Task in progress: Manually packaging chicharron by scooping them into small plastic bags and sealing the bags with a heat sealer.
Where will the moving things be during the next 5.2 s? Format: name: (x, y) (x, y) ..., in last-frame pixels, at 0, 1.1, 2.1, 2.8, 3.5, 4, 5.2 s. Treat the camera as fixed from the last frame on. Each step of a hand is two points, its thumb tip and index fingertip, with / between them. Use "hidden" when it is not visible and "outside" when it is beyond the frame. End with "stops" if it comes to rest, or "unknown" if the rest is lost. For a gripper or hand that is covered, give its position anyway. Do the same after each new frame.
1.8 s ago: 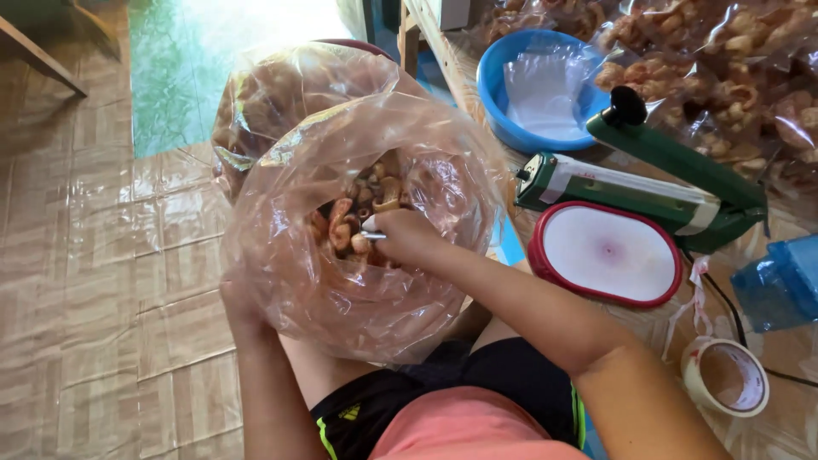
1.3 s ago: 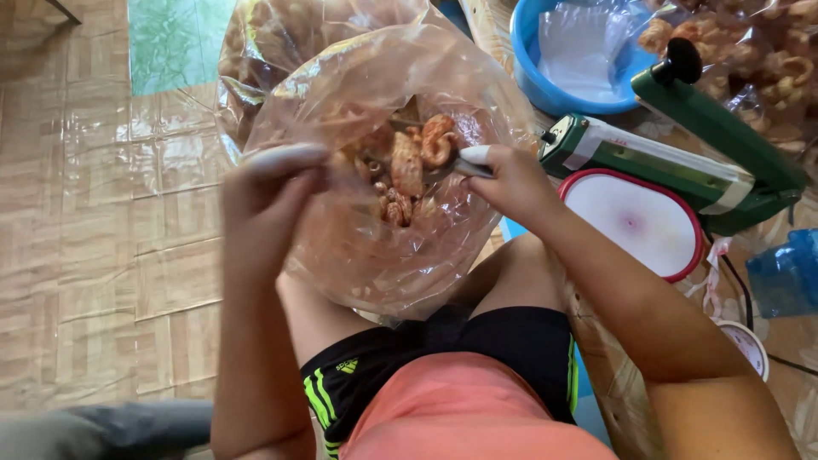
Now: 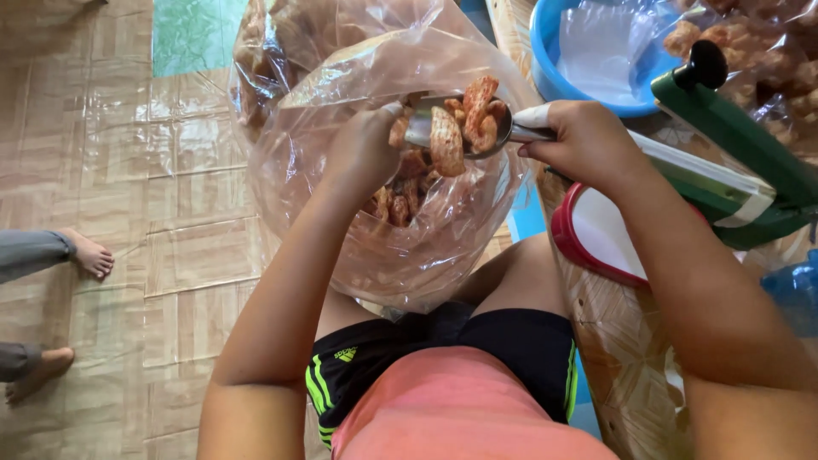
metal scoop: (460, 128) (445, 116) (401, 151) stops
small clear plastic bag: (396, 160) (403, 159) (377, 147) (390, 145) (383, 145) (401, 153) (422, 165)
left hand: (393, 147)/(402, 106) (379, 156)/(404, 109) (378, 140)/(367, 107) (374, 153)/(369, 112) (382, 144)/(378, 113) (381, 153)/(382, 109) (386, 136)/(393, 87)
right hand: (529, 158)/(516, 122) (514, 105)/(507, 99) (391, 157)/(378, 129) (386, 134)/(397, 79) (372, 155)/(374, 111) (407, 123)/(395, 77) (449, 203)/(455, 153)

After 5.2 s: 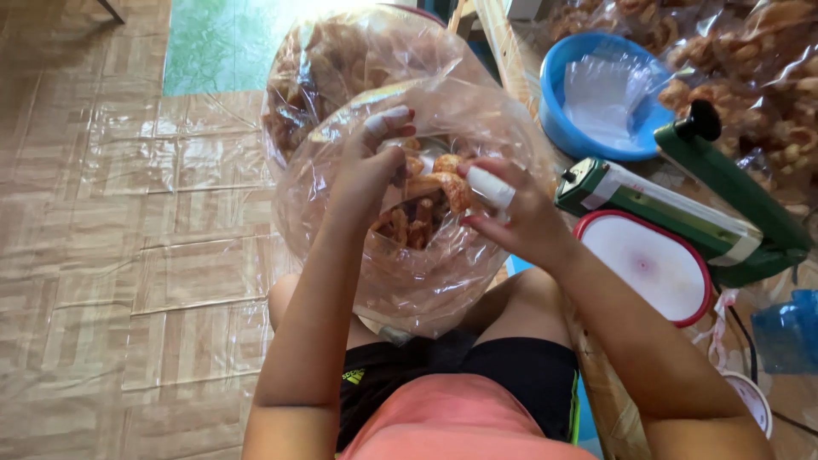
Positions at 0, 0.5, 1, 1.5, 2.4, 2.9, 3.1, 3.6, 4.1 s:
small clear plastic bag: (432, 185) (431, 174) (457, 173) (442, 157) (468, 159) (493, 142) (507, 158) (505, 163) (533, 151)
left hand: (400, 158)/(408, 115) (419, 152)/(427, 105) (433, 148)/(451, 102) (414, 124)/(422, 81) (449, 100)/(445, 72) (508, 140)/(503, 99) (513, 135)/(516, 98) (526, 123)/(516, 84) (532, 178)/(522, 103)
right hand: (456, 221)/(465, 175) (457, 177)/(452, 157) (480, 173)/(481, 132) (484, 171)/(485, 113) (491, 111)/(463, 35) (513, 105)/(494, 17) (534, 112)/(517, 24) (545, 97)/(535, 43) (550, 104)/(547, 3)

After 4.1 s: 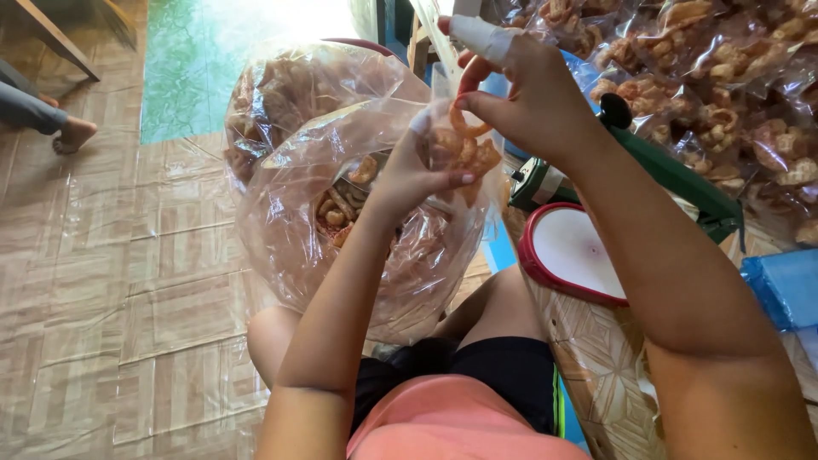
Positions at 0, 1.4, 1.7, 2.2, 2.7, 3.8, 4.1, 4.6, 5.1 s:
small clear plastic bag: (463, 153) (641, 221) (627, 223) (629, 231) (618, 217) (594, 241) (594, 245) (598, 236) (598, 237)
green heat sealer: (652, 185) (652, 185) (652, 185) (652, 185) (652, 185) (652, 185) (652, 185) (655, 187) (656, 165)
left hand: (470, 178)/(452, 111) (654, 237)/(651, 149) (626, 182)/(641, 155) (647, 195)/(656, 166) (605, 171)/(613, 138) (577, 173)/(580, 154) (573, 156)/(591, 159) (582, 144)/(585, 138) (637, 103)/(597, 116)
right hand: (465, 109)/(440, 20) (698, 235)/(725, 192) (663, 217)/(704, 182) (652, 207)/(680, 178) (678, 198)/(720, 140) (632, 174)/(625, 162) (626, 186)/(609, 166) (632, 166)/(625, 157) (630, 163)/(626, 170)

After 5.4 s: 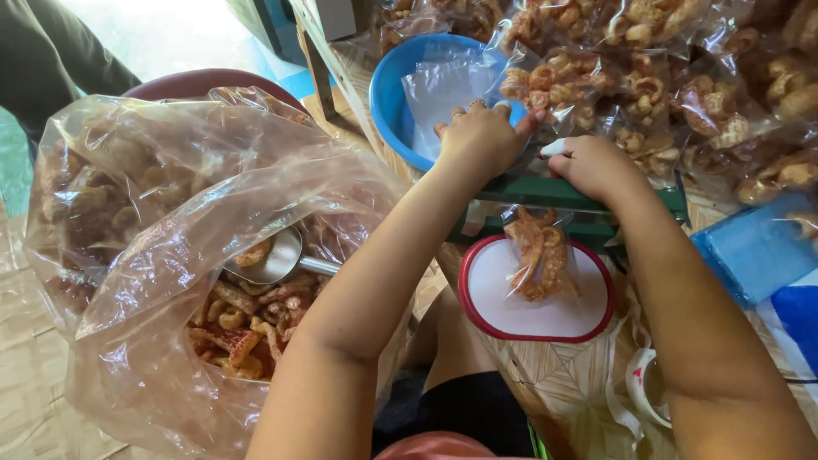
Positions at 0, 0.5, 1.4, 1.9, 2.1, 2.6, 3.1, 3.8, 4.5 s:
small clear plastic bag: (539, 250) (534, 249) (531, 279) (500, 279) (488, 279) (466, 367) hidden hidden hidden
left hand: (540, 107)/(505, 116) (535, 107)/(500, 114) (518, 268)/(482, 219) (491, 312)/(444, 241) (504, 335)/(445, 253) (187, 402)/(164, 356) (333, 298)/(331, 250) (481, 180)/(473, 175) (277, 100)/(279, 80)
right hand: (549, 163)/(552, 172) (552, 159)/(554, 164) (557, 155)/(565, 127) (586, 268)/(582, 244) (504, 310)/(525, 240) (509, 355)/(480, 348) (523, 302)/(516, 272) (537, 383)/(535, 346) (392, 348)/(393, 316)

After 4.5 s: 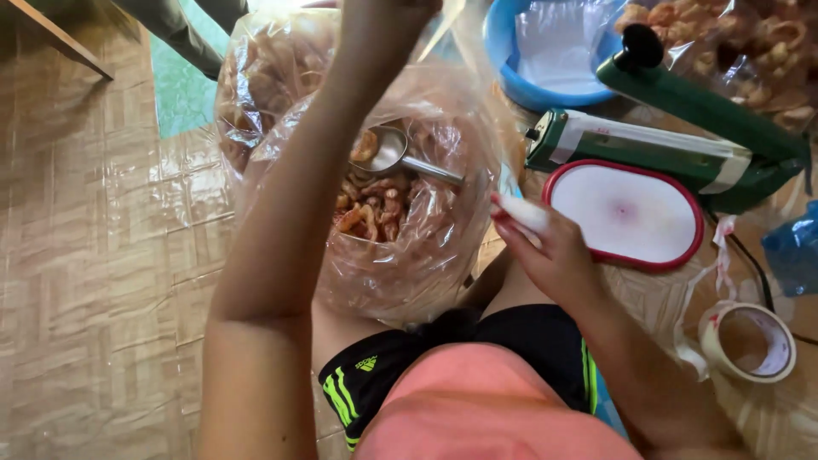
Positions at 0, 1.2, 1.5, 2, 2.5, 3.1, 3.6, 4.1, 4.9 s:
metal scoop: (383, 151) (380, 190) (369, 199) (372, 162) (410, 159) (388, 185) (388, 193) (372, 205) (435, 143)
small clear plastic bag: (450, 32) (256, 117) (255, 103) (244, 132) (308, 195) (205, 163) (213, 165) (216, 174) (376, 195)
left hand: (431, 9)/outside (216, 127)/(244, 111) (230, 126)/(239, 106) (223, 172)/(240, 119) (273, 208)/(289, 174) (186, 204)/(183, 139) (201, 209)/(207, 147) (199, 209)/(204, 146) (400, 190)/(382, 172)
right hand: (488, 232)/(496, 201) (416, 185)/(401, 171) (401, 188)/(395, 189) (415, 166)/(404, 157) (451, 150)/(461, 154) (441, 163)/(405, 157) (423, 149)/(403, 157) (413, 183)/(385, 185) (505, 150)/(511, 135)

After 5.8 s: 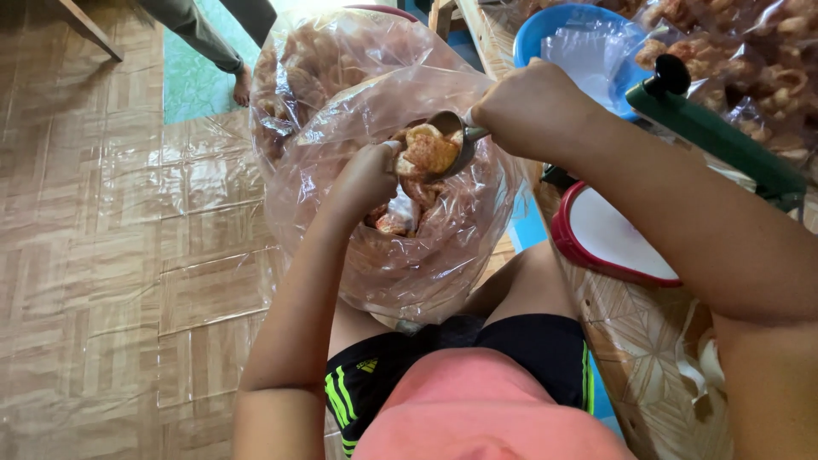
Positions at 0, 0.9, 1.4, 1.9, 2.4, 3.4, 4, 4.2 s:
metal scoop: (445, 143) (460, 121) (413, 167) (374, 210) stops
small clear plastic bag: (404, 185) (398, 178) (380, 185) (378, 191) (389, 195) (381, 193) (381, 190) (397, 169)
left hand: (385, 178)/(399, 169) (388, 179)/(390, 158) (374, 190)/(363, 154) (369, 208)/(363, 160) (384, 209)/(381, 167) (357, 190)/(365, 151) (351, 191)/(358, 141) (373, 181)/(386, 127)
right hand: (501, 129)/(497, 132) (538, 99)/(520, 106) (455, 186)/(460, 180) (398, 183)/(401, 160) (411, 193)/(412, 175) (370, 182)/(359, 174) (389, 173)/(384, 159) (415, 147)/(422, 123)

